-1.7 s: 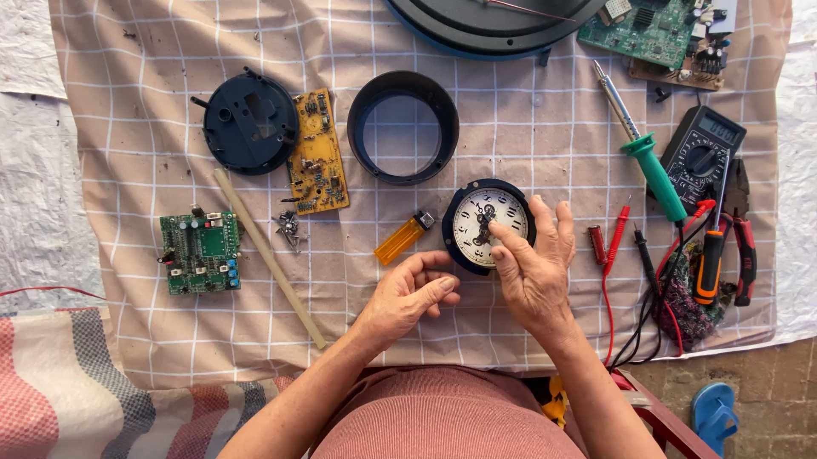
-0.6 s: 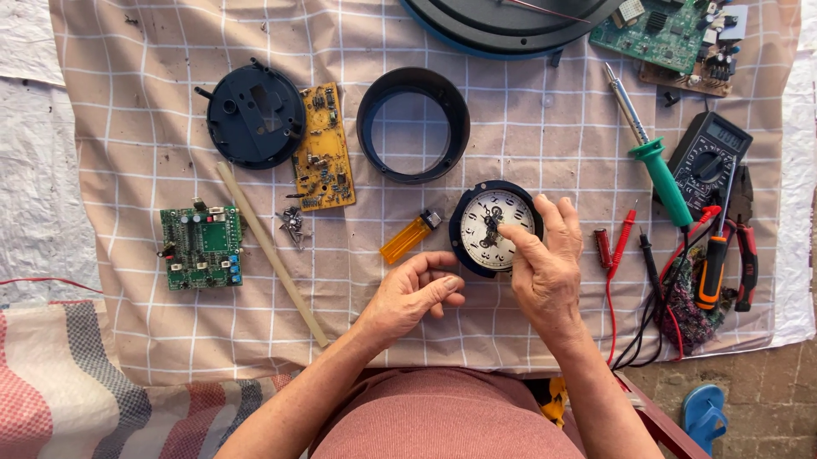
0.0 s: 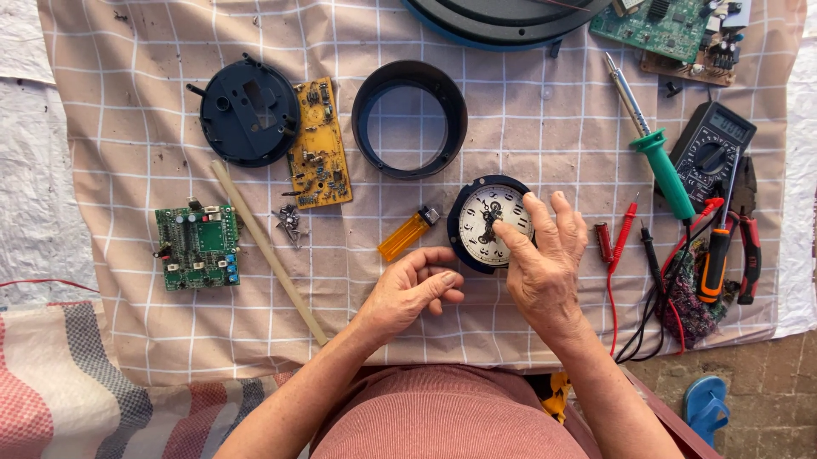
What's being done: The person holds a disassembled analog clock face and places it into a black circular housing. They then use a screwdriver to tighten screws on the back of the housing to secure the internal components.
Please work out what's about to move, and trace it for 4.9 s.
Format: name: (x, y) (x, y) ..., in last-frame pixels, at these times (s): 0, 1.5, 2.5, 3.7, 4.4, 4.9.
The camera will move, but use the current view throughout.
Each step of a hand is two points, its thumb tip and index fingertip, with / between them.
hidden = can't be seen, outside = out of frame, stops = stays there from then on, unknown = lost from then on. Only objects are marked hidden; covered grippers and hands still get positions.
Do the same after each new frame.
white analog clock face with black backing: (493, 224) (492, 226) (496, 269) (551, 256) (528, 263) (531, 263)
orange lighter: (407, 235) (407, 235) (407, 235) (410, 231) (331, 254) (307, 253)
left hand: (452, 275)/(453, 256) (450, 276)/(451, 254) (463, 289)/(462, 260) (420, 248)/(407, 212) (344, 263)/(325, 234) (319, 257)/(294, 231)
right hand: (518, 238)/(496, 229) (522, 253)/(527, 237) (566, 267)/(531, 262) (606, 294)/(576, 238) (577, 294)/(543, 261) (581, 293)/(553, 245)

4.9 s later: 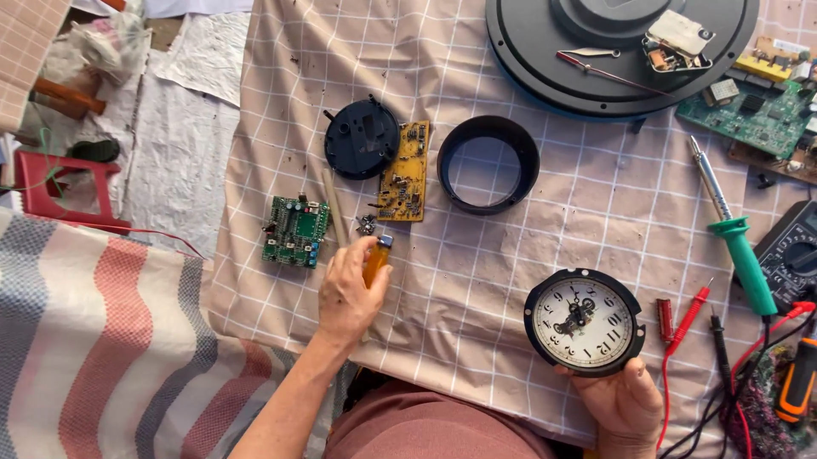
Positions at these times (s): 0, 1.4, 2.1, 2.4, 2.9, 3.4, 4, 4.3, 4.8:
white analog clock face with black backing: (583, 323) (640, 339) (633, 334) (635, 334) (631, 332) (634, 332) (635, 325) (583, 280) (552, 260)
black circular clock housing: (488, 164) (536, 247) (544, 255) (547, 277) (522, 260) (532, 253) (533, 253) (520, 249) (520, 251)
left hand: (385, 268)/(372, 240) (494, 245)/(494, 212) (508, 261)/(504, 205) (507, 266)/(504, 235) (493, 246)/(481, 226) (500, 266)/(480, 227) (503, 298)/(478, 236) (498, 294)/(475, 234) (496, 291)/(476, 236)
right hand: (633, 364)/(612, 311) (703, 389)/(669, 333) (693, 381)/(658, 313) (692, 378)/(655, 324) (687, 378)/(657, 327) (708, 369)/(666, 328) (681, 387)/(691, 322) (606, 340)/(632, 287) (545, 320)/(587, 268)

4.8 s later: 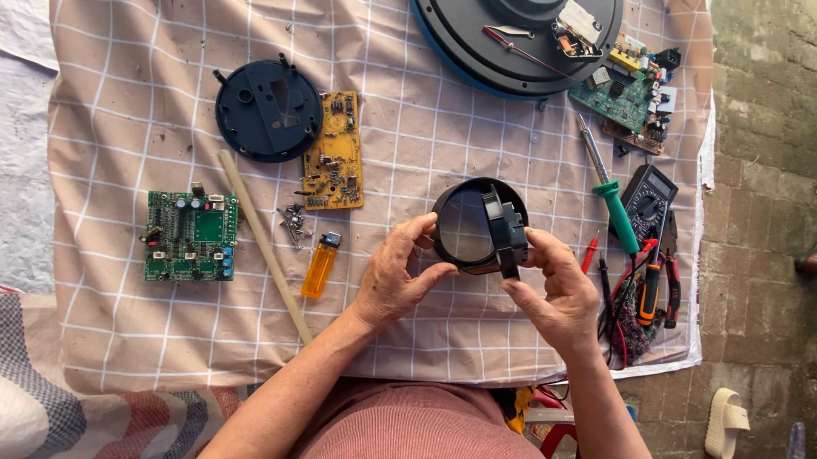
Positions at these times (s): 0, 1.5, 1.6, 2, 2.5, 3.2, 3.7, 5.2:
white analog clock face with black backing: (504, 231) (486, 226) (488, 226) (499, 229) (492, 231) (497, 227) (504, 227) (504, 224)
black circular clock housing: (472, 226) (484, 227) stops
left hand: (456, 267)/(431, 216) (472, 248)/(468, 215) (477, 248)/(477, 211) (486, 249)/(485, 218) (479, 247)/(486, 212) (480, 248)/(493, 212) (493, 250)/(496, 216) (494, 245)/(497, 214)
right hand: (505, 286)/(536, 234) (471, 269)/(503, 225) (472, 269)/(508, 224) (471, 268)/(509, 222) (502, 276)/(546, 232) (553, 295)/(574, 283) stops

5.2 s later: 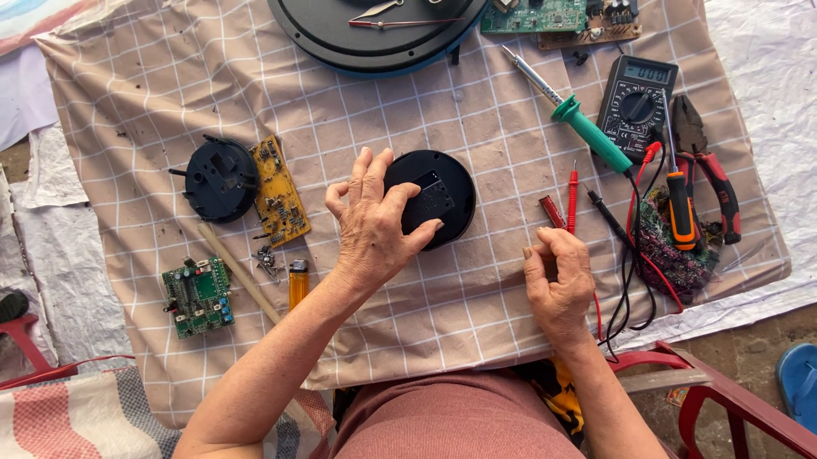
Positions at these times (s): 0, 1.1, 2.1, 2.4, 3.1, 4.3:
white analog clock face with black backing: (430, 199) (415, 200) (413, 194) (414, 194) (416, 194) (410, 191)
black circular clock housing: (428, 201) (418, 203) (406, 198) (412, 198) (419, 197) (418, 190)
left hand: (434, 223)/(414, 193) (430, 262)/(362, 177) (417, 252)/(345, 159) (423, 256)/(353, 160) (423, 257)/(351, 163) (424, 248)/(370, 151)
right hand: (529, 250)/(539, 232) (433, 214)/(417, 178) (429, 216)/(407, 184) (430, 219)/(408, 186) (446, 150)/(444, 144) (470, 151)/(483, 141)

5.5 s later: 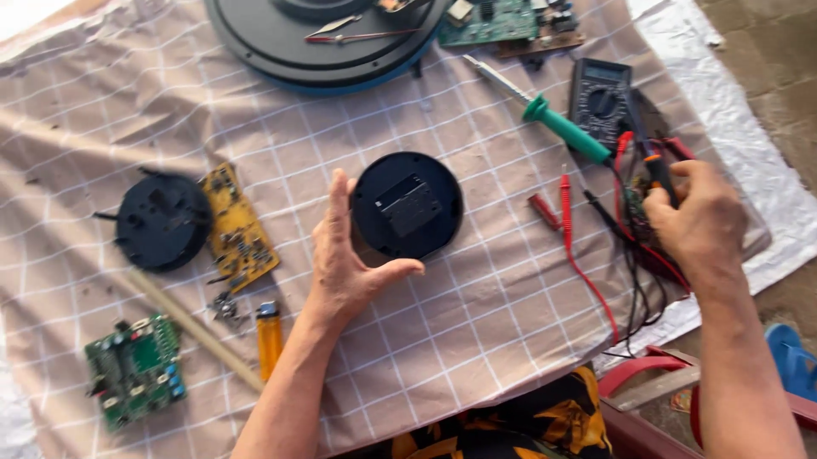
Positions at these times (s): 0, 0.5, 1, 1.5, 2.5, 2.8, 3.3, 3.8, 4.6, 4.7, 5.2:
orange and black screwdriver: (659, 175) (675, 101) (509, 105) (575, 105) (517, 110) (537, 106) (533, 118) (488, 195) (487, 193) (495, 205) (486, 200)
right hand: (661, 193)/(675, 171) (699, 127)/(681, 148) (495, 102)/(533, 64) (573, 90)/(575, 101) (500, 114)/(506, 123) (521, 106)/(527, 111) (524, 113)/(527, 114) (454, 212)/(453, 198) (453, 210)/(452, 202) (461, 219)/(464, 202) (450, 217)/(451, 205)

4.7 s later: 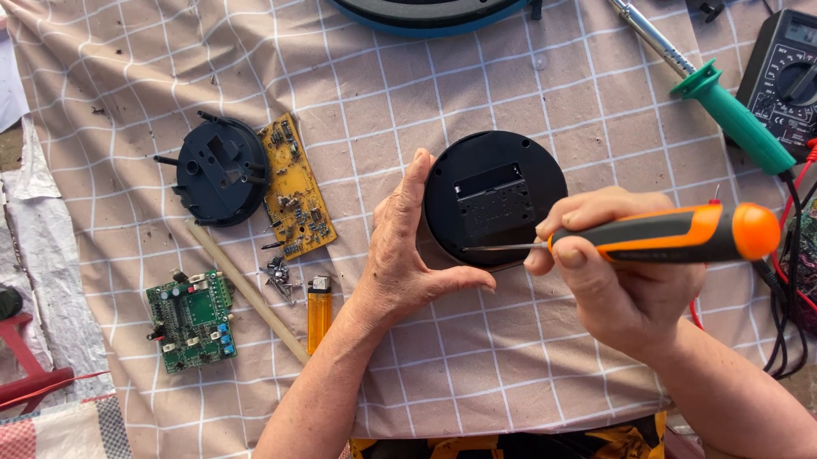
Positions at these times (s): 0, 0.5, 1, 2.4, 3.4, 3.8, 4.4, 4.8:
orange and black screwdriver: (628, 240) (612, 225) (613, 208) (754, 108) (740, 155) (696, 138) (686, 118) (686, 114)
left hand: (486, 288)/(420, 161) (488, 287)/(422, 161) (488, 287)/(427, 161) (492, 285)/(445, 172) (492, 276)/(432, 167) (492, 275)/(431, 167) (492, 277)/(440, 171) (492, 281)/(441, 173)
right hand: (569, 245)/(578, 222) (554, 237)/(557, 219) (561, 219)/(548, 214) (707, 95)/(705, 103) (680, 151)/(667, 163) (642, 142)/(640, 155) (644, 118)/(641, 135) (647, 115)/(649, 124)

